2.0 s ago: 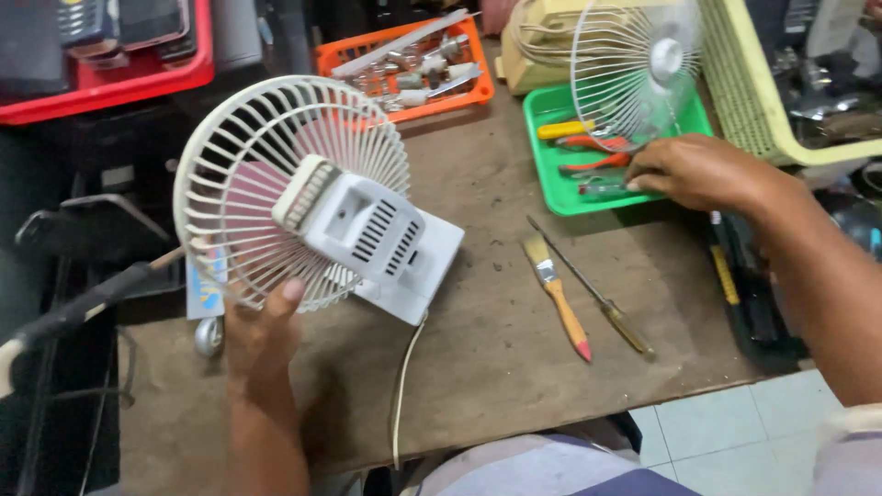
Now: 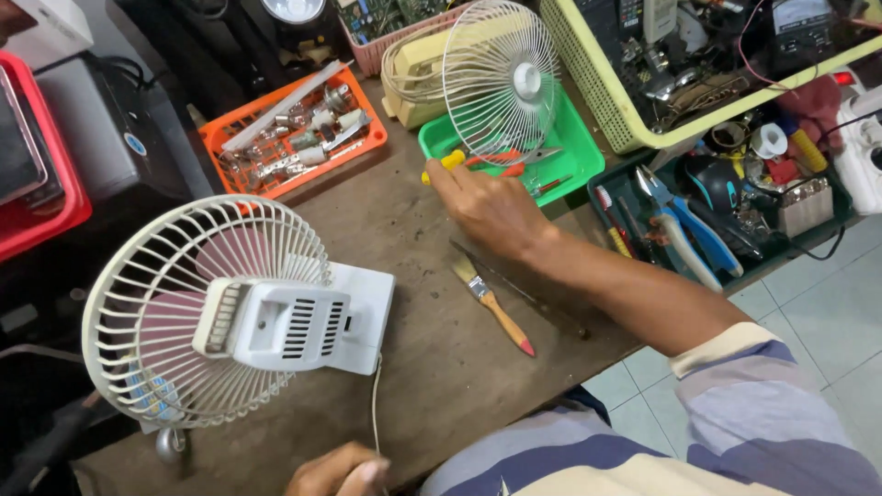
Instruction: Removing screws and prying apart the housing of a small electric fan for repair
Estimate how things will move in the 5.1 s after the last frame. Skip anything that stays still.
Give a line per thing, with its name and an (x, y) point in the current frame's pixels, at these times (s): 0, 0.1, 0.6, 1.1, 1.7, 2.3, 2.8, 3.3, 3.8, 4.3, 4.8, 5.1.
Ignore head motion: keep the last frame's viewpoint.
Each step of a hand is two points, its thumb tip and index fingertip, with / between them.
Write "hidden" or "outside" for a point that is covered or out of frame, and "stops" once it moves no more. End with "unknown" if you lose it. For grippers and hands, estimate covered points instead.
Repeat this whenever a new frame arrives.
yellow-handled screwdriver: (446, 164) (437, 204) (414, 372) (426, 398) (455, 453) (486, 493) outside (422, 414) (439, 395) (444, 390) (442, 380) (447, 378)
reversible screwdriver shaft with black collar: hidden hidden (460, 357) (452, 389) (480, 439) (520, 421) (548, 409) (511, 312) (475, 318) (464, 344) (468, 336) (466, 344)
left hand: (387, 454)/(400, 454) (396, 436)/(404, 422) (443, 377)/(438, 362) (444, 412)/(419, 393) (468, 467)/(426, 471) outside outside (431, 422)/(433, 385) (455, 399)/(449, 367) (460, 395)/(451, 365) (454, 388)/(445, 361) (454, 388)/(443, 366)
right hand: (453, 187)/(434, 172) (446, 215)/(423, 199) (453, 382)/(440, 338) (467, 393)/(497, 382) (492, 443)/(520, 423) outside/(528, 458) (557, 406)/(578, 393) (519, 321)/(504, 306) (487, 324)/(477, 308) (470, 348)/(457, 342) (469, 331)/(460, 331) (470, 337)/(463, 337)

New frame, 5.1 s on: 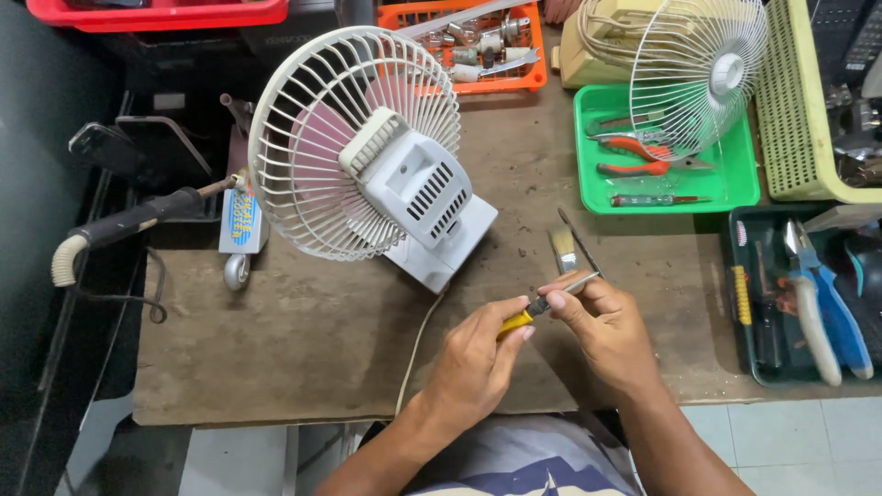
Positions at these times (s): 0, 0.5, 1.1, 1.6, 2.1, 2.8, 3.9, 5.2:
small white electric fan: (376, 156) (376, 156) (376, 156) (372, 163) (396, 198) (389, 200) stops
yellow-handled screwdriver: (515, 322) (520, 324) (572, 303) (584, 256) (583, 219) (541, 220) (531, 208) (501, 215)
reversible screwdriver shaft with black collar: (551, 298) (551, 303) (561, 249) (551, 225) (533, 206) (492, 211) (492, 205) (472, 211)
left hand: (525, 331)/(523, 305) (530, 330)/(525, 302) (368, 266)/(259, 232) (323, 168)/(287, 84) (364, 240)/(341, 166) (360, 246)/(337, 149) (363, 248)/(340, 150) (365, 250)/(345, 149)
right hand: (554, 295)/(543, 295) (549, 300)/(539, 304) (572, 237)/(544, 244) (566, 266)/(552, 226) (577, 241)/(558, 195) (546, 242)/(522, 197) (534, 224)/(510, 198) (532, 199)/(532, 218)

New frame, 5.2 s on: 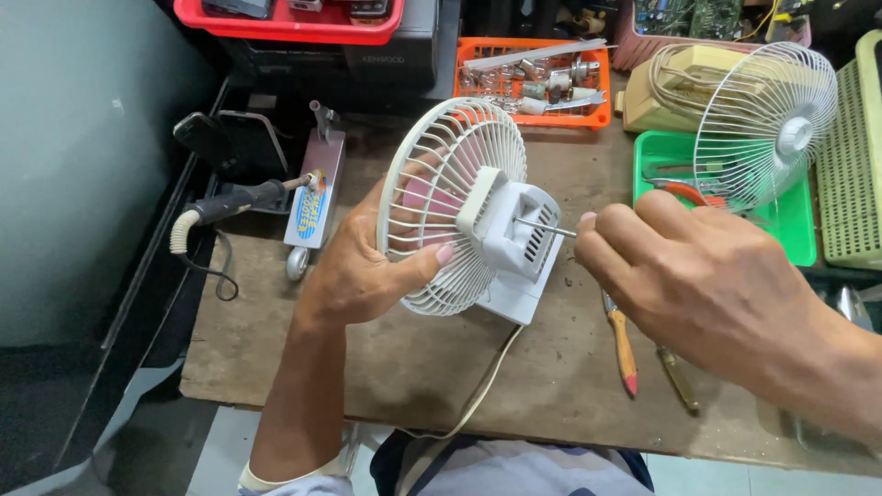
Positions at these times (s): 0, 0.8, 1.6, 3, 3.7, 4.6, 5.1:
yellow-handled screwdriver: (579, 236) (566, 225) (602, 242) (611, 240) (614, 236) (596, 236) (575, 229)
right hand: (612, 224)/(610, 242) (606, 237)/(577, 216) (635, 233)/(552, 214) (613, 258)/(560, 219) (648, 257)/(554, 211) (597, 251)/(601, 227) (618, 230)/(589, 223)

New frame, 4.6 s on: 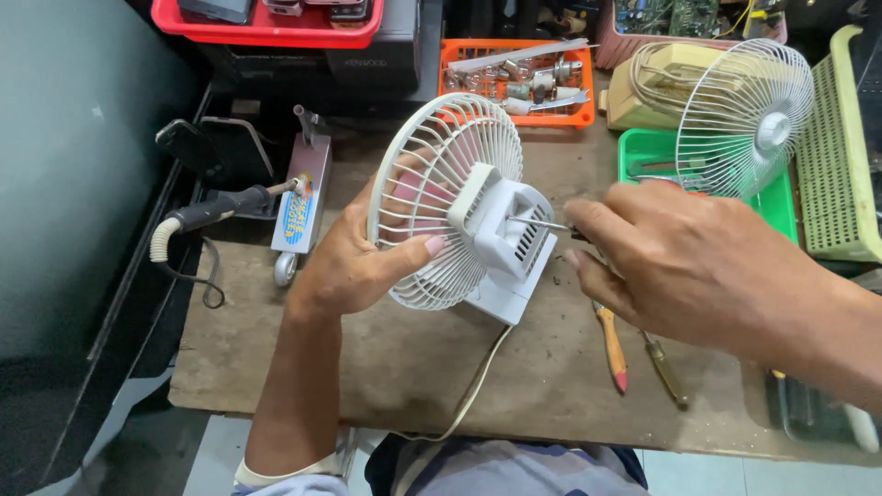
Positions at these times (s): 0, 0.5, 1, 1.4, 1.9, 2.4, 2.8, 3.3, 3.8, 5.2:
small white electric fan: (466, 208) (467, 211) (477, 209) (465, 207) (402, 208) (430, 212) (430, 208) (455, 210) stops
yellow-handled screwdriver: (584, 234) (563, 227) (610, 307) (580, 249) (612, 271) stops
reversible screwdriver shaft with black collar: (551, 225) (536, 224) (589, 294) (569, 237) (575, 247) stops
large black screwdriver: hidden hidden hidden hidden hidden outside outside (833, 367) (733, 305) (685, 278)
left hand: (440, 241)/(438, 158) (441, 245)/(436, 160) (427, 248)/(384, 147) (418, 261)/(369, 172) (337, 286)/(321, 219) (369, 285)/(348, 199) (373, 282)/(348, 201) (407, 265)/(390, 169) (434, 259)/(422, 160) (434, 255)/(427, 160)
right hand: (586, 248)/(589, 224) (605, 227)/(576, 220) (600, 312)/(608, 302) (576, 260)/(591, 255) outside outside outside outside/(845, 358) (780, 352)/(785, 284) (709, 314)/(715, 251)

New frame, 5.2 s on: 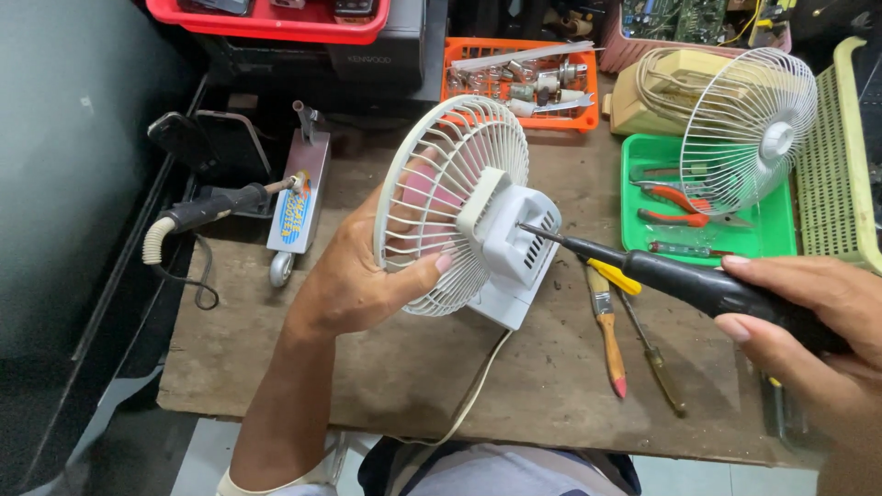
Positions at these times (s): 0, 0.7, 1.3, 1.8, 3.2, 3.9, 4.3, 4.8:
large black screwdriver: (703, 288) (702, 288) (702, 281) (698, 286) (690, 272) (688, 266) (689, 278) (704, 275)
left hand: (448, 262)/(442, 162) (445, 263)/(454, 194) (447, 265)/(447, 176) (448, 268)/(440, 172) (444, 265)/(443, 163) (460, 271)/(435, 161) (559, 270)/(566, 221) (591, 237)/(594, 221)
right hand: (727, 325)/(734, 261) (731, 325)/(736, 262) (745, 300)/(721, 255) (724, 320)/(704, 263) (718, 289)/(687, 267) (715, 283)/(683, 276) (727, 294)/(673, 280) (743, 316)/(718, 249)

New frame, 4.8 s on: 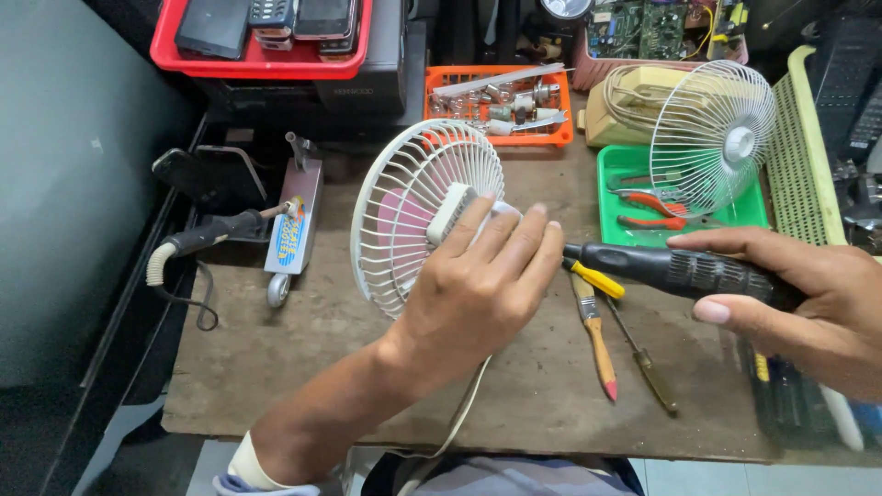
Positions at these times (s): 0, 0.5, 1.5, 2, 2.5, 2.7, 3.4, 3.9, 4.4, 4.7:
large black screwdriver: (668, 270) (665, 271) (654, 280) (647, 268) (641, 268) (643, 274) (648, 266) (645, 266) (640, 268) (638, 260)
left hand: (544, 235)/(546, 221) (421, 210)/(398, 143) (419, 212)/(409, 158) (420, 215)/(412, 163) (419, 213)/(412, 168) (428, 216)/(417, 166) (435, 217)/(426, 172) (436, 218)/(427, 175) (433, 217)/(424, 174) (431, 213)/(421, 171)
right hand: (706, 306)/(680, 245) (709, 293)/(667, 250) (669, 330)/(676, 234) (655, 294)/(667, 240) (687, 280)/(655, 275) (646, 308)/(666, 249) (653, 292)/(676, 234) (647, 283)/(669, 240) (648, 285)/(661, 252) (637, 279)/(671, 248)

